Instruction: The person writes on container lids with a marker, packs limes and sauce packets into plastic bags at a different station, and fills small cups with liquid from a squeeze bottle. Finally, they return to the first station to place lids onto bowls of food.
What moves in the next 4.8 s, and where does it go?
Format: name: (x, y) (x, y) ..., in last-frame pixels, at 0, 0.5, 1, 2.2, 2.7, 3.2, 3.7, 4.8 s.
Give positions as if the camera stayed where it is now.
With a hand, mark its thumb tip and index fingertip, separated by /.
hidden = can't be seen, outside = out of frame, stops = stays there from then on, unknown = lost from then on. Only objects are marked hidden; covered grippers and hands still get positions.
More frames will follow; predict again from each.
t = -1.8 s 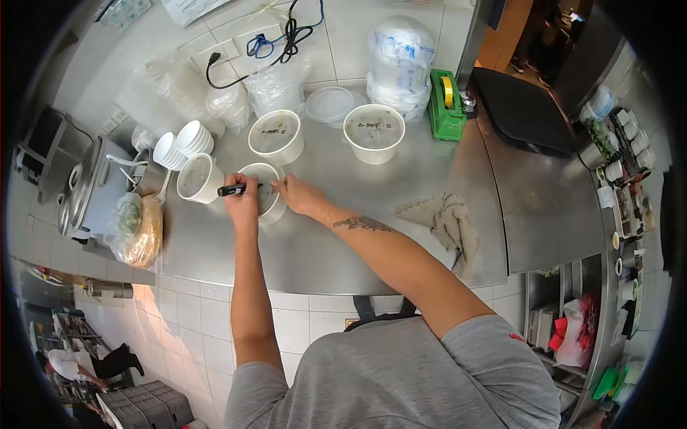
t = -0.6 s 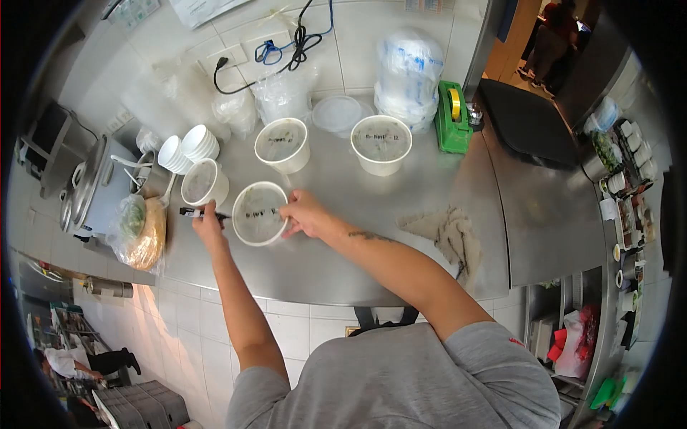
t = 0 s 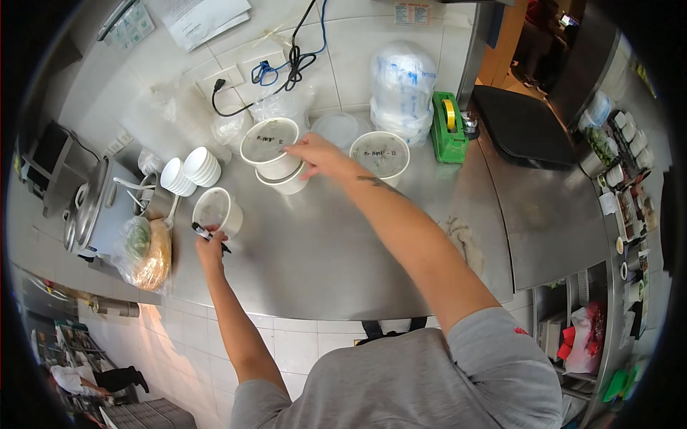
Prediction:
black marker: (207, 235) (215, 264) (217, 266) (217, 248) (217, 247) (216, 244) (220, 244) (222, 242)
white lidded paper tub: (272, 147) (225, 152) stops
white lidded paper tub: (380, 158) (362, 163) (279, 171) stops
white lidded paper tub: (217, 212) (236, 235) (240, 237) (260, 239) stops
left hand: (221, 232)/(217, 228) (229, 261)/(230, 258) (232, 264)/(234, 262) (231, 237)/(227, 245) (233, 237)/(228, 245) (233, 235)/(229, 241) (238, 232)/(233, 240) (241, 230)/(237, 238)
right hand: (286, 149)/(294, 146) (383, 163)/(384, 156) (297, 169)/(304, 162) (285, 248)/(274, 225) (288, 249)/(275, 226) (291, 248)/(275, 226) (293, 248)/(275, 225) (300, 245)/(277, 226)

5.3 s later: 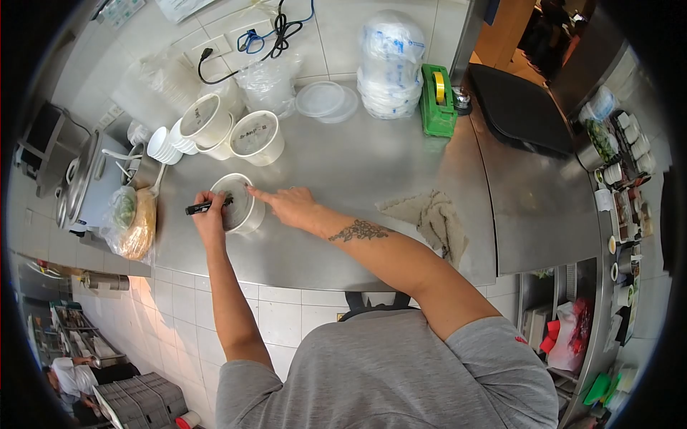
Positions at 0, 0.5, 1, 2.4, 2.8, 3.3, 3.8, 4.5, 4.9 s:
black marker: (204, 207) (211, 204) (209, 202) (311, 136) (304, 140) stops
white lidded paper tub: (237, 203) (239, 203) (238, 202) (230, 180) (244, 121) (256, 115) (277, 117) stops
beige wiping cloth: (432, 218) (432, 218) (432, 218) (432, 218) (417, 214) (418, 207) (422, 204) hidden hidden
left hand: (221, 194)/(216, 200) (228, 190)/(222, 198) (226, 185)/(223, 196) (208, 203)/(214, 199) (227, 132)/(230, 140) (294, 138)/(289, 133) (453, 211)/(451, 193) (628, 270)/(626, 266) (615, 309)/(616, 306)
right hand: (275, 211)/(251, 189) (277, 211)/(251, 189) (261, 211)/(247, 186) (327, 152)/(333, 137) (412, 188)/(410, 176) (449, 246)/(461, 226) (525, 342)/(523, 343) (618, 327)/(615, 330) (613, 330)/(615, 330)

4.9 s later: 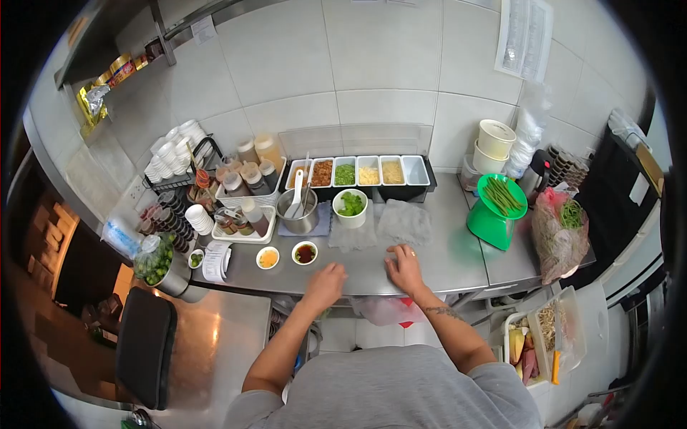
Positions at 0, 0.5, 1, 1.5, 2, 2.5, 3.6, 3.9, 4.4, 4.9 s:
plastic bag of limes: (153, 257) (153, 257) (153, 257) (153, 257) (153, 257) (153, 257) (136, 269) (217, 315) (229, 313) (230, 321)
left hand: (344, 278)/(341, 275) (419, 305)/(420, 294) (422, 318)/(428, 306) (426, 317)/(426, 306) (417, 312)/(423, 307) (185, 247)/(181, 244) (120, 259)/(113, 246) (204, 299)/(204, 296) (207, 302)/(205, 299) (211, 309)/(208, 306)
right hand: (388, 260)/(390, 251) (363, 263)/(363, 246) (374, 272)/(379, 253) (370, 277)/(376, 257) (369, 275)/(374, 257) (366, 264)/(372, 251) (221, 269)/(216, 261) (203, 297)/(196, 285) (215, 298)/(218, 297) (220, 312)/(220, 307)

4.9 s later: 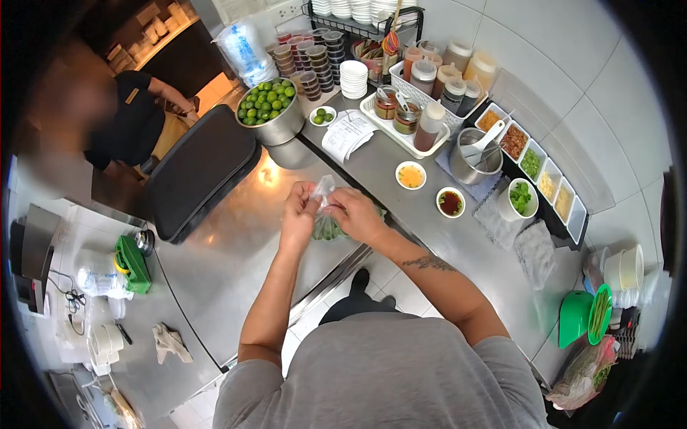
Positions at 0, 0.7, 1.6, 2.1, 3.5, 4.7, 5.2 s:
plastic bag of limes: (327, 218) (305, 208) (296, 178) (283, 162) stops
small white dish: (323, 116) (323, 116) (323, 116) (323, 116) (327, 119) outside hidden
left hand: (318, 196)/(318, 190) (288, 145)/(294, 140) (262, 162)/(267, 161) (246, 137)/(251, 144) (322, 133)/(335, 110) outside (247, 20)/(243, 19)
right hand: (328, 207)/(333, 201) (330, 155)/(324, 152) (334, 152)/(343, 147) (313, 124)/(302, 126) (345, 145)/(342, 128) stops

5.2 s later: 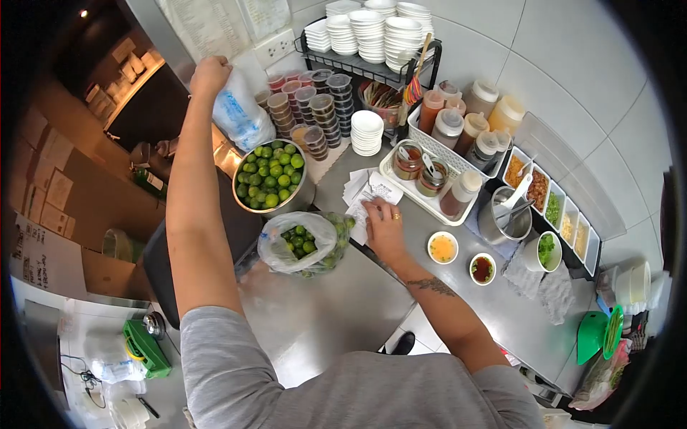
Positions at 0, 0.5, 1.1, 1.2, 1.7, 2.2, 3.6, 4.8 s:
small clear plastic bag: hidden (223, 91) (366, 247) (373, 279) (373, 290) (378, 284) (364, 282) (346, 299)
small lidded sauce cups: hidden hidden hidden hidden hidden hidden (323, 109) (345, 304)
left hand: (231, 67)/(226, 64) (180, 23)/(190, 29) (381, 288)/(372, 267) (375, 291)/(372, 280) (354, 273)/(359, 276) (383, 249)/(390, 228) (335, 119)/(317, 99) (341, 309)/(342, 298)
right hand: (370, 222)/(366, 202) (366, 227)/(370, 203) (393, 263)/(387, 275) (388, 274)/(390, 282) (395, 285)/(397, 284) (390, 277)/(385, 263) (382, 273)/(377, 269) (344, 280)/(335, 280)

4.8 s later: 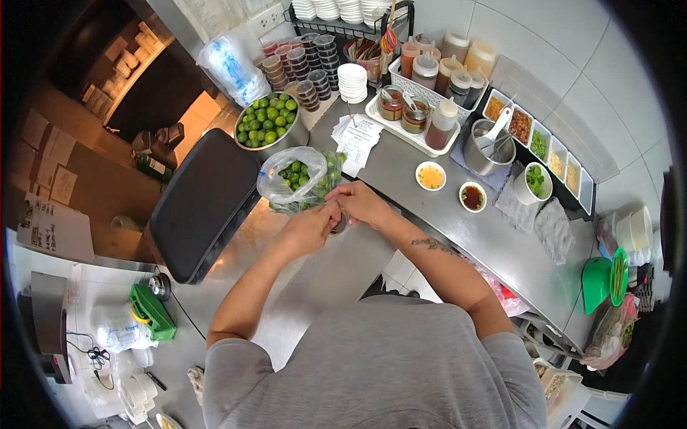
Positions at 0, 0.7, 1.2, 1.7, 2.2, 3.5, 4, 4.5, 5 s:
small clear plastic bag: (338, 218) (340, 217) (321, 211) (323, 213) (327, 213) (337, 207) (340, 209) (329, 203) (325, 211)
small lidded sauce cups: (337, 222) hidden hidden (339, 211) hidden (348, 225) (355, 219) (348, 216) (354, 211)
left hand: (334, 227)/(334, 215) (320, 220)/(322, 219) (297, 210)/(304, 208) (314, 205)/(315, 202) (319, 202)/(315, 197) (301, 197)/(301, 192) (326, 216)/(329, 207) (299, 229)/(292, 214) (314, 227)/(317, 218)
right hand: (336, 200)/(328, 202) (343, 190)/(329, 184) (329, 188)/(318, 174) (343, 216)/(333, 207) (332, 197)/(338, 194) (350, 178)/(349, 172) (367, 207)/(365, 203) (363, 227)/(356, 200) (364, 221)/(354, 196)

